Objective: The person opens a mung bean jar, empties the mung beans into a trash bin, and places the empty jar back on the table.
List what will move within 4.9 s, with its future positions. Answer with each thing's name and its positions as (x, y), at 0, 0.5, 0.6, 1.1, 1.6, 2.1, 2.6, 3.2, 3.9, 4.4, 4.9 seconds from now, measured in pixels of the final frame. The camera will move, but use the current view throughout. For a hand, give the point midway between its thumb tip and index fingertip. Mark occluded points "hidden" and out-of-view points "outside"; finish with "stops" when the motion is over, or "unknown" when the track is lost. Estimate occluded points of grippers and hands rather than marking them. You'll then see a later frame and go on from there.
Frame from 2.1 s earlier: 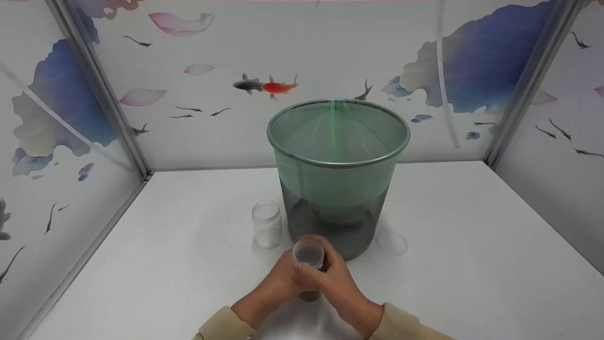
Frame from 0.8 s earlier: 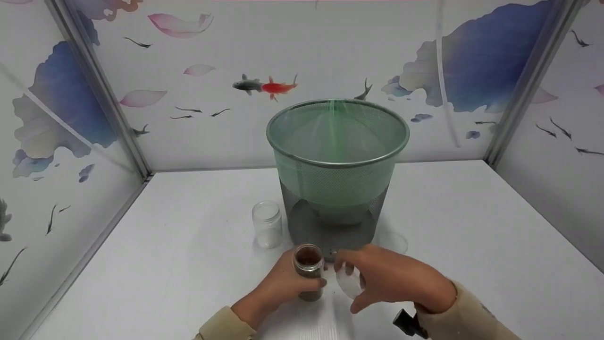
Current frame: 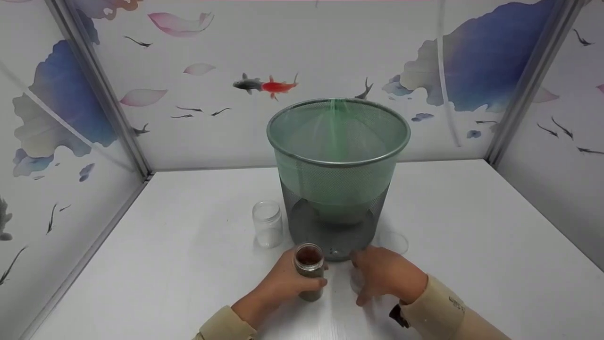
clear cylindrical mung bean jar: (310, 272) (309, 272) (309, 272) (309, 272) (310, 271) (305, 255) (242, 170) (256, 104) (262, 105) stops
left hand: (329, 269) (329, 269) (329, 269) (330, 269) (331, 268) (326, 247) (265, 160) (273, 110) (287, 101) stops
right hand: (362, 287) (365, 289) (363, 286) (371, 212) (367, 163) stops

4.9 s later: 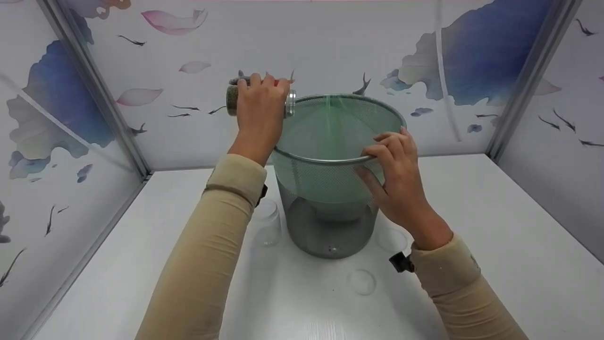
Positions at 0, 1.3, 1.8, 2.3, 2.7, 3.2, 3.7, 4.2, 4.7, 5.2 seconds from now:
clear cylindrical mung bean jar: (261, 101) (264, 98) (266, 97) (270, 95) (271, 94) (274, 92) (280, 89) (283, 89) stops
left hand: (285, 96) (285, 96) (288, 95) (292, 92) (293, 90) (295, 88) (302, 89) stops

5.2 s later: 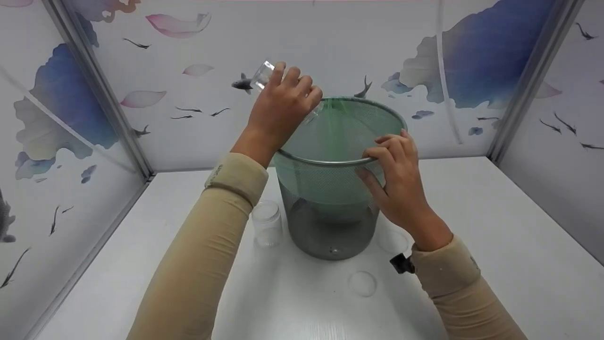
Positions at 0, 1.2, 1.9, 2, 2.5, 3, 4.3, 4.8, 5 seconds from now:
clear cylindrical mung bean jar: (287, 92) (294, 88) (285, 88) (285, 88) (274, 90) (244, 98) (262, 209) (288, 244) (292, 251)
left hand: (308, 93) (315, 98) (307, 99) (306, 98) (296, 102) (269, 99) (279, 200) (303, 230) (307, 238)

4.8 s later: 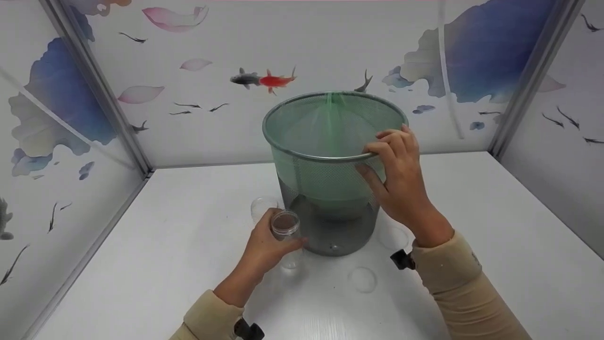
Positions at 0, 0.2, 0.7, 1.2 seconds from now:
left hand: (303, 226) (307, 234) (310, 239) unknown

